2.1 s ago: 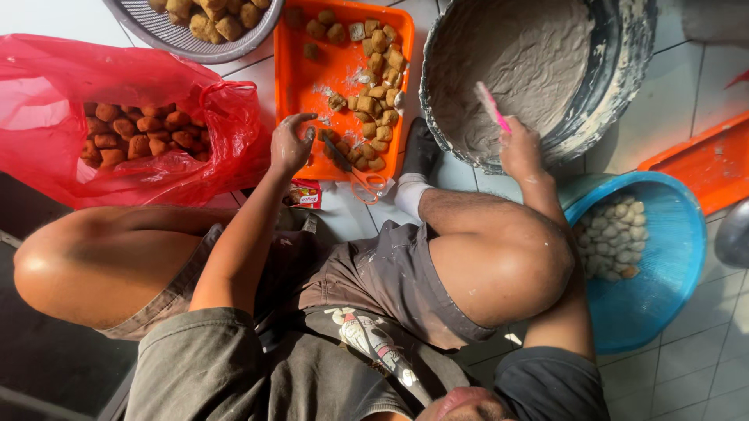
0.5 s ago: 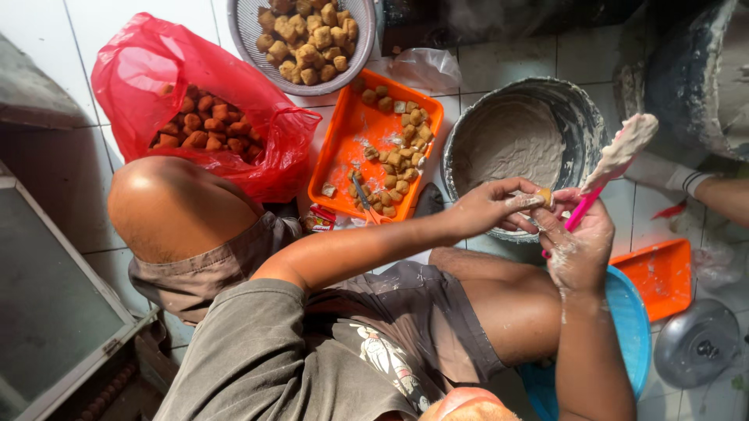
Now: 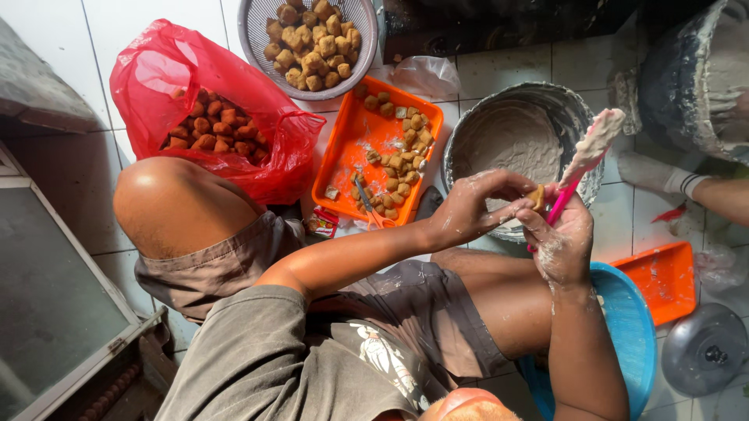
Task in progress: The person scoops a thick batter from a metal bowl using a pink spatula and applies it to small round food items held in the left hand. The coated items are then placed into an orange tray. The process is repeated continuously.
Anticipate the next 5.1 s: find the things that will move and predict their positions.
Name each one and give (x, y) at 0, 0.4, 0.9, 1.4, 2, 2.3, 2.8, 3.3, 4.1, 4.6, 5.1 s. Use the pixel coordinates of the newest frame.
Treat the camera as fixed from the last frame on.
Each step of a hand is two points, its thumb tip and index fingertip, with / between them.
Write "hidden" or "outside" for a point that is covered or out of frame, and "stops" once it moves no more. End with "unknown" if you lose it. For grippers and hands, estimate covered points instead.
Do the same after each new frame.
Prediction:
pink spatula: (573, 180) (575, 188) (560, 188) (533, 184) (542, 184) (556, 182) (574, 191) (538, 193) (535, 179) (601, 195) (533, 217)
fried tofu piece: (535, 196) (527, 197) (513, 204) (498, 145) (511, 152) (527, 159) (522, 139) (509, 146) hidden hidden hidden
left hand: (525, 206)/(529, 185) (521, 193)/(525, 191) (503, 195)/(517, 194) (502, 144)/(497, 145) (521, 155)/(505, 151) (526, 157)/(531, 135) (517, 160)/(526, 117) (499, 163)/(516, 127) outside (373, 168)/(360, 139) (335, 216)/(335, 203)
right hand: (524, 212)/(537, 195) (536, 201)/(539, 199) (526, 205)/(525, 205) (539, 201)/(506, 206) (545, 203)/(514, 205) (552, 199)/(539, 194) (564, 202)/(578, 201) (537, 206)/(534, 204) (539, 202)/(518, 202) (599, 213)/(568, 207) (537, 228)/(536, 219)

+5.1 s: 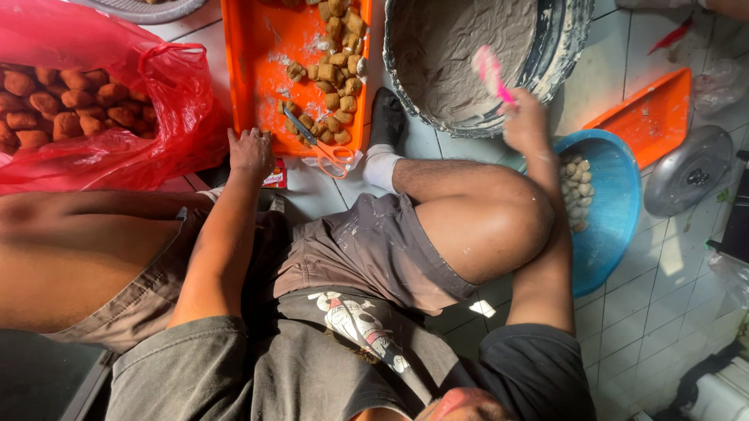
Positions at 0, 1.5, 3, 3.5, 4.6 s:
pink spatula: (501, 89) (620, 85) (578, 68) (516, 82) (521, 73)
fried tofu piece: hidden hidden (503, 91) outside outside
left hand: (273, 148)/(269, 131) (275, 115)/(269, 101) (504, 91)/(510, 78) outside outside
right hand: (506, 102)/(504, 90) (624, 106)/(606, 118) (527, 97)/(544, 83) (532, 100)/(484, 109) (512, 96)/(522, 82)

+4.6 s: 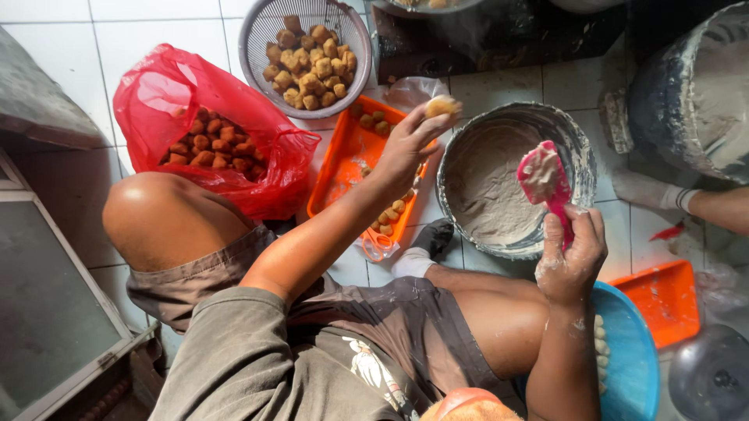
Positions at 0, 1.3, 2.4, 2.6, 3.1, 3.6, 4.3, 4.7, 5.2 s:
pink spatula: (556, 199) (594, 206) (473, 241) (499, 234) (612, 199) (580, 195) (564, 197) (559, 194) (535, 193)
fried tofu piece: hidden hidden hidden hidden (440, 153) (538, 190) (509, 200) (494, 204) (488, 157)
left hand: (439, 126)/(445, 112) (342, 217)/(344, 202) (364, 143)/(369, 117) (365, 136)/(365, 122) (436, 146)/(444, 147) (523, 192)/(540, 179) (500, 194)/(507, 186) (494, 202)/(500, 194) (489, 151)/(488, 156)
right hand: (548, 212)/(556, 206) (600, 228)/(569, 227) (483, 251)/(477, 245) (502, 245)/(497, 242) (595, 211)/(593, 217) (533, 205)/(544, 194) (516, 208)/(530, 195) (514, 206)/(525, 195) (520, 203)/(504, 207)

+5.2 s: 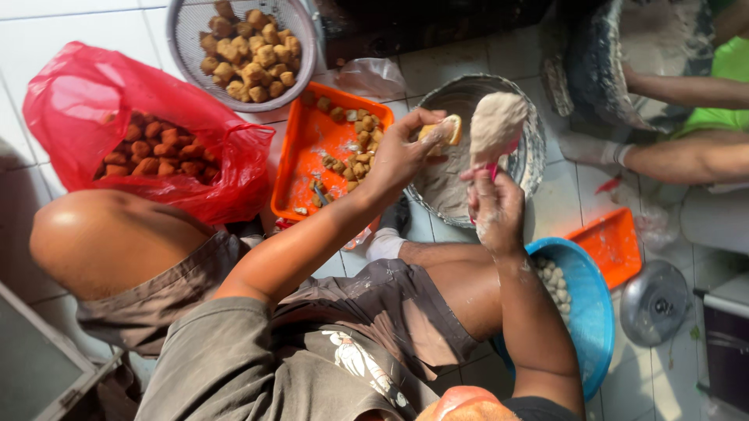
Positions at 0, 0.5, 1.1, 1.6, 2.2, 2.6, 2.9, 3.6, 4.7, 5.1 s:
pink spatula: (491, 161) (493, 152) (484, 154) (501, 163) (561, 183) (570, 174) (560, 159) (488, 151) (470, 151) (481, 156)
fried tofu piece: (445, 131) (460, 135) (366, 96) hidden hidden hidden hidden hidden hidden hidden
fried tofu piece: hidden hidden hidden hidden hidden hidden (332, 135) (440, 181) (452, 148) (436, 135)
left hand: (444, 126)/(444, 130) (455, 167)/(461, 91) (380, 104)/(364, 77) outside (338, 165)/(327, 151) (339, 127)/(347, 104) (341, 132)/(339, 130) (441, 178)/(445, 168) (445, 155)/(454, 124) (442, 155)/(445, 110)
right hand: (479, 173)/(465, 178) (493, 165)/(486, 159) (487, 171)/(482, 167) (508, 173)/(480, 175) (567, 196)/(548, 203) (576, 188)/(556, 198) (559, 173)/(536, 180) (452, 178)/(461, 172) (472, 168)/(461, 160) (475, 169)/(483, 162)

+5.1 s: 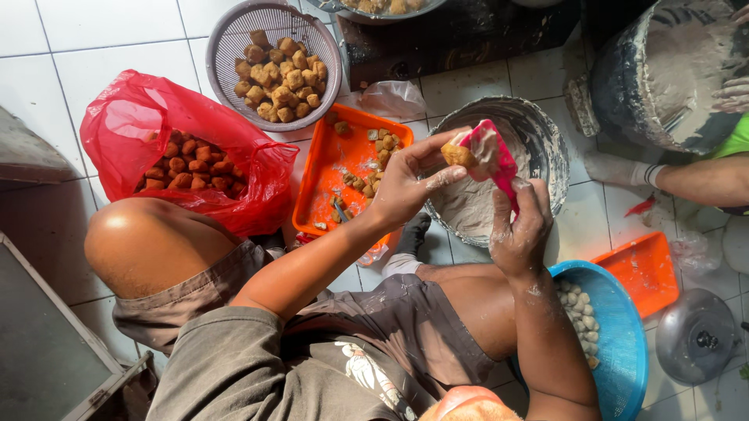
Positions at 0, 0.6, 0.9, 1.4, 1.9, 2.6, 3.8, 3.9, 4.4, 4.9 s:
pink spatula: (503, 175) (480, 176) (482, 175) (515, 194) (445, 230) (561, 182) (556, 179) stops
fried tofu piece: (458, 154) (373, 118) hidden hidden hidden hidden hidden hidden hidden hidden
fried tofu piece: hidden hidden hidden hidden hidden hidden (512, 194) (527, 201) (519, 202) (511, 203)
left hand: (464, 175)/(467, 130) (375, 107)/(375, 116) (342, 20)/(350, 17) (319, 179)/(322, 181) (333, 198)/(331, 185) (377, 171)/(383, 161) (507, 199)/(517, 187) (524, 201)/(531, 191) (504, 225)/(528, 223) (494, 207)/(497, 178)
right hand: (497, 188)/(506, 182) (483, 194)/(492, 183) (486, 192)/(490, 182) (519, 209)/(514, 199) (454, 235)/(450, 230) (546, 193)/(545, 197) (545, 187)/(531, 189) (550, 191)/(528, 183) (536, 204)/(527, 199) (527, 205)/(524, 198)

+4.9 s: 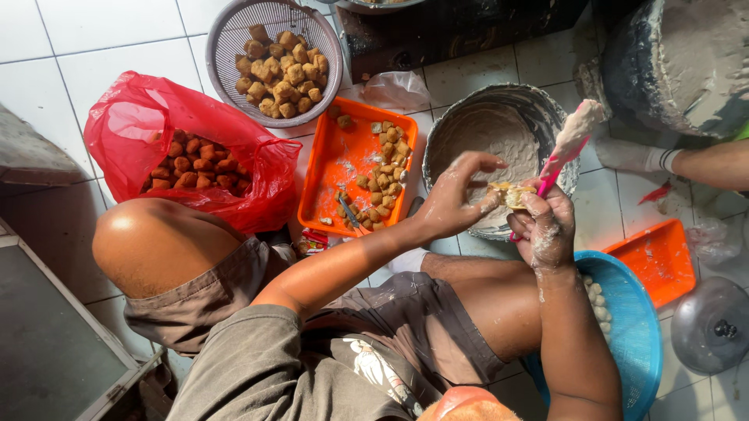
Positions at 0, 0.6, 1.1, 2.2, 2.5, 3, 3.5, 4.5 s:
pink spatula: (554, 168) (518, 184) (522, 183) (525, 169) (525, 168) (551, 169) (515, 211) (472, 224)
fried tofu piece: (511, 194) (476, 138) (483, 129) (433, 115) (366, 145) hidden hidden hidden
left hand: (494, 198)/(497, 170) (473, 138)/(469, 140) (481, 134)/(465, 130) (441, 139)/(425, 91) (382, 139)/(370, 132) (350, 44)/(321, 19) (327, 197)/(320, 180) (358, 195)/(360, 184)
right hand: (528, 196)/(525, 189) (526, 189)/(494, 200) (531, 185)/(493, 191) (523, 185)/(536, 177) (522, 184)/(531, 176) (551, 184)/(529, 180) (522, 224)/(515, 212) (478, 231)/(468, 228)

